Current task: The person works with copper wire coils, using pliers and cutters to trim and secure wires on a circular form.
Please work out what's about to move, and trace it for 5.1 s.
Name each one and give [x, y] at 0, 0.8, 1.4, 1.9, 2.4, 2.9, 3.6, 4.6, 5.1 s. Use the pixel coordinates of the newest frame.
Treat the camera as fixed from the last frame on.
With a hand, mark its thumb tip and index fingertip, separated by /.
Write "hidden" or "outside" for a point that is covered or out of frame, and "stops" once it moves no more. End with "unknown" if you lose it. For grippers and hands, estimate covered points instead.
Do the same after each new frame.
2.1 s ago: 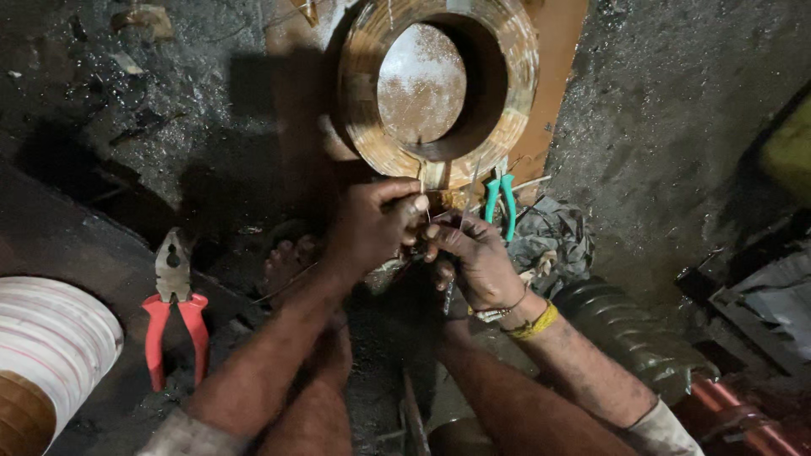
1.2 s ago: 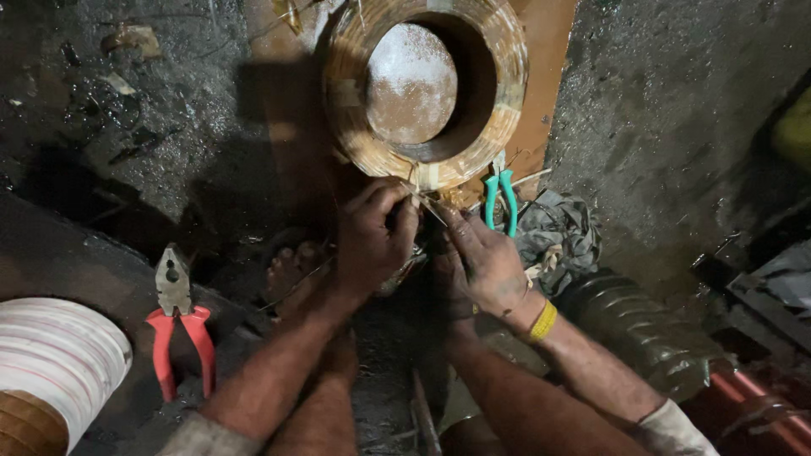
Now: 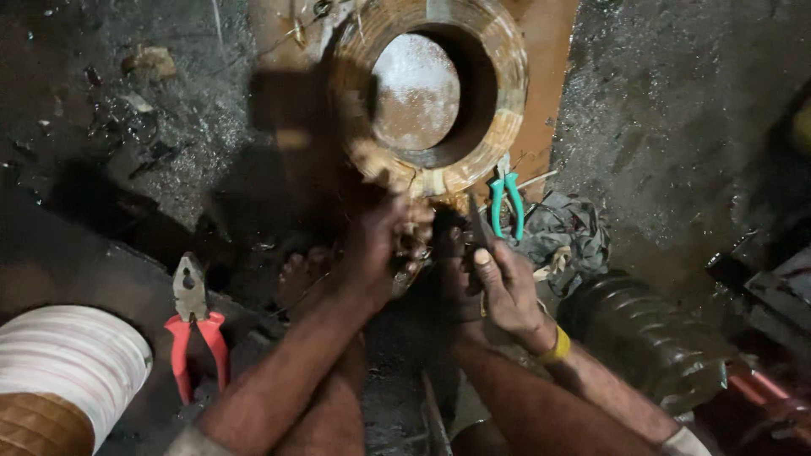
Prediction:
steel knife: [480, 234] [423, 218] [423, 245] [469, 234] [469, 207] [477, 226] [507, 159] stops
short piece of thin wire: [304, 291] [304, 291] [304, 291] [304, 291] [304, 291] [304, 291] hidden [461, 230] [427, 256]
left hand: [403, 206]/[418, 222] [384, 231]/[395, 244] [386, 259]/[389, 264] [404, 200]/[417, 209] [369, 190]/[367, 185] [407, 227]/[413, 232] [351, 276]/[335, 255] [397, 285]/[392, 290] [413, 274]/[410, 250]
right hand: [480, 255]/[473, 257] [446, 247]/[439, 209] [451, 269]/[440, 245] [460, 260]/[452, 255] [444, 228]/[443, 235] [467, 247]/[465, 239] [450, 250]/[444, 230] [515, 195]/[514, 199] [444, 244]/[442, 244]

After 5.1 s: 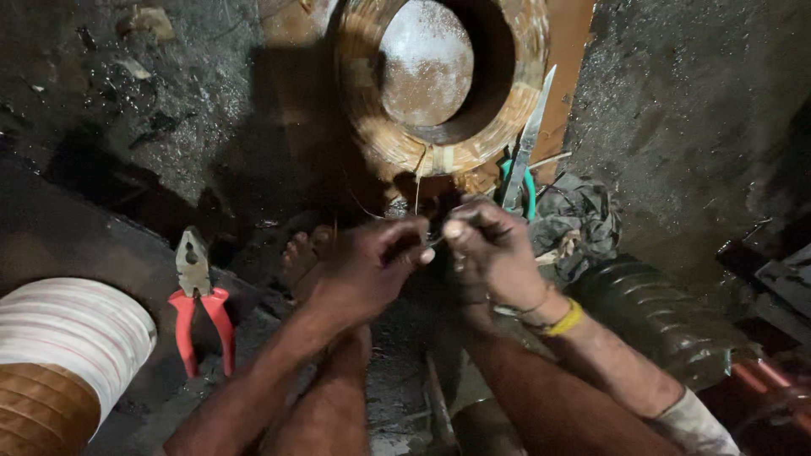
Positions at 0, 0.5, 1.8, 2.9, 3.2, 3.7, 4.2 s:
short piece of thin wire: [435, 238] [400, 207] [434, 204] [421, 205] [420, 200] stops
left hand: [421, 256]/[417, 231] [384, 221]/[389, 207] [421, 204]/[429, 194] [412, 213]/[420, 199] [410, 221]/[417, 199] [409, 194]/[415, 202] [416, 203]/[418, 197]
right hand: [454, 227]/[452, 226] [421, 205]/[414, 213] [451, 205]/[443, 197] [444, 199]/[435, 194] [437, 199]/[428, 197] [432, 208]/[428, 198] [430, 220]/[430, 202]

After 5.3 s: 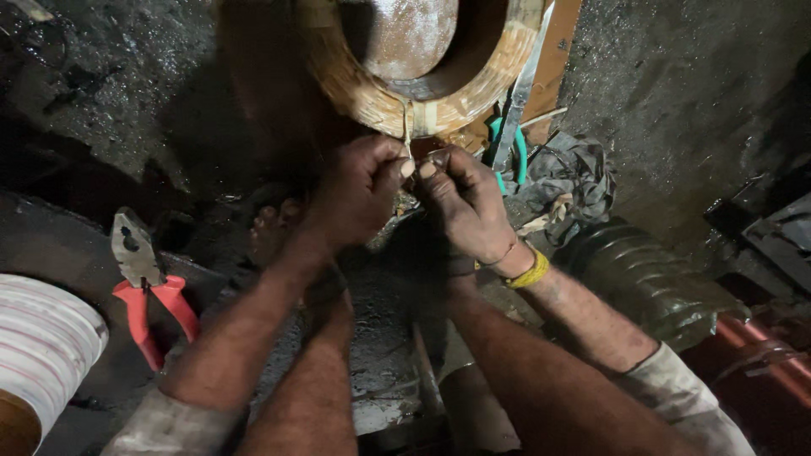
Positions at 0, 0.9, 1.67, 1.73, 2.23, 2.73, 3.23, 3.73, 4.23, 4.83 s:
short piece of thin wire: [416, 165] [402, 181] [404, 182] [399, 180] [403, 181] hidden hidden hidden hidden [406, 178]
left hand: [400, 166]/[405, 164] [392, 181]/[407, 180] [393, 180]/[408, 166] [390, 181]/[408, 170] [397, 182]/[410, 168] [389, 123]/[396, 126] [372, 137]/[383, 135] [383, 141]/[392, 152] [370, 156]/[382, 143] [392, 189]/[400, 171]
right hand: [428, 171]/[424, 178] [424, 187]/[414, 176] [424, 184]/[434, 187] [427, 184]/[434, 182] [419, 195]/[420, 183] [411, 216]/[388, 198] [425, 148]/[413, 147] [410, 159]/[394, 159] [419, 160]/[391, 169] [429, 201]/[433, 195]

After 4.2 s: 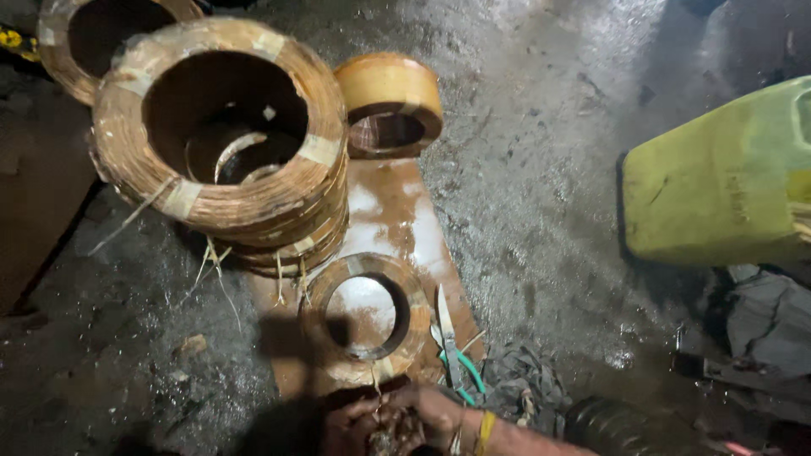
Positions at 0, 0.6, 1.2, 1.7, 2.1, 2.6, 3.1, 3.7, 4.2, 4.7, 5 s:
green-handled wire cutters: [456, 364] [456, 364] [456, 364] [456, 364] [464, 374] [492, 409] [437, 434] [427, 425] [455, 402] [448, 410] [440, 422]
short piece of thin wire: hidden [392, 422] [399, 416] [397, 422] [400, 425] [401, 422] [400, 420] [397, 425] [388, 419] [368, 420] hidden
left hand: [373, 419]/[380, 406] [388, 436]/[392, 420] [391, 432]/[399, 419] [396, 419]/[396, 414] [401, 416]/[401, 419] [397, 410]/[399, 413] [397, 407]/[403, 408] [398, 407]/[404, 408] [395, 415]/[390, 410] [372, 411]/[372, 421] outside
right hand: [388, 403]/[374, 416] [405, 431]/[407, 426] [415, 417]/[416, 411] [474, 387]/[478, 367] [480, 387]/[482, 365] [512, 448]/[504, 418] outside [433, 451]/[436, 445] [459, 426]/[464, 428] [455, 436]/[468, 436] [456, 451]/[462, 444]

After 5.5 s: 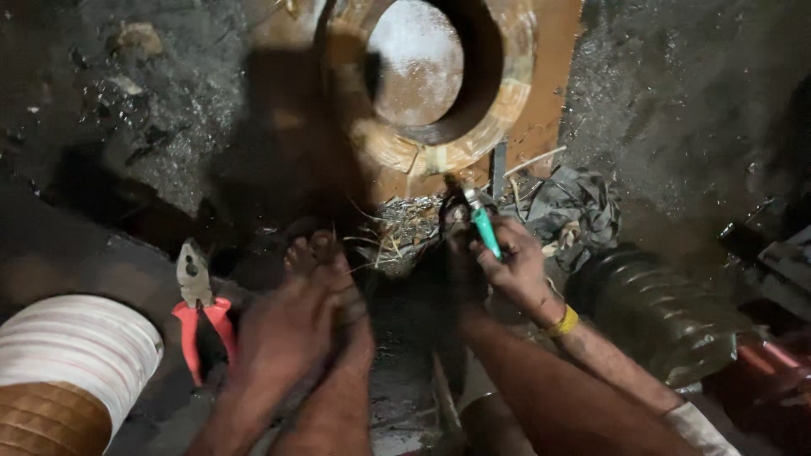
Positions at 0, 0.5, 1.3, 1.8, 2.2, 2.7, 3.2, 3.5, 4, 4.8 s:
steel knife: [498, 165] [498, 165] [523, 130] [448, 210] [439, 194] [422, 195] [424, 209] [418, 204] stops
green-handled wire cutters: [482, 222] [564, 169] [534, 174] [510, 179] stops
left hand: [337, 300]/[336, 285] [417, 149]/[460, 105] [407, 217]/[407, 228] [422, 228]/[418, 228] [408, 229]/[414, 217] [398, 221]/[416, 215] [403, 226]/[413, 215] [401, 223]/[415, 205] [395, 222]/[406, 195] [400, 216]/[408, 206]
right hand: [479, 249]/[489, 246] [539, 204]/[559, 190] [512, 164]/[512, 149] [471, 235]/[463, 214] [442, 226]/[450, 209] [433, 225]/[430, 188] [445, 225]/[430, 212] [435, 225]/[427, 194] [437, 226]/[424, 201] [430, 233]/[427, 214]

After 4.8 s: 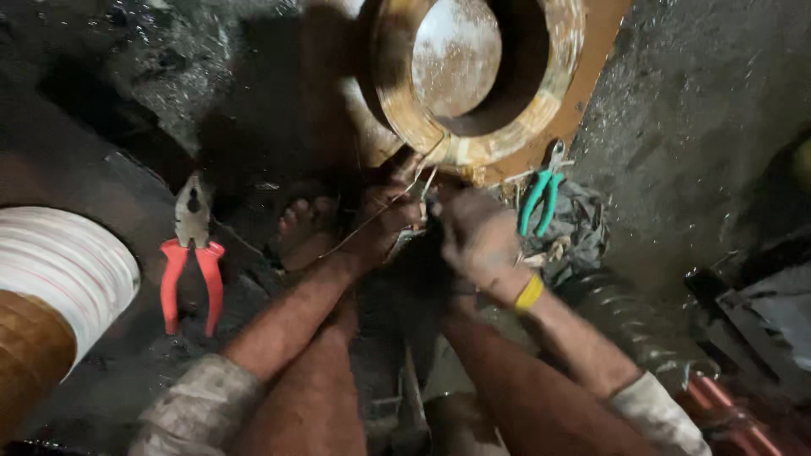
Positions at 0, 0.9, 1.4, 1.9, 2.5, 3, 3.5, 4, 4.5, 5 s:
steel knife: [431, 203] [445, 198] [453, 195] [441, 187] [437, 184] [433, 181] [432, 193] [431, 204] [429, 215] [438, 205]
left hand: [421, 205]/[428, 196] [415, 206]/[418, 210] [409, 198]/[426, 201] [437, 208]/[430, 212] [431, 210]/[423, 215] [426, 206]/[414, 217] [426, 218]/[419, 195] [421, 210]/[416, 220] [419, 226]/[419, 223] [415, 230]/[413, 225]
right hand: [450, 226]/[451, 207] [454, 236]/[454, 215] [471, 216]/[475, 199] [465, 218]/[465, 185] [457, 238]/[464, 204] [455, 244]/[457, 193] [463, 244]/[466, 221] [456, 257]/[460, 214] [454, 227]/[456, 227] [453, 233]/[458, 229]

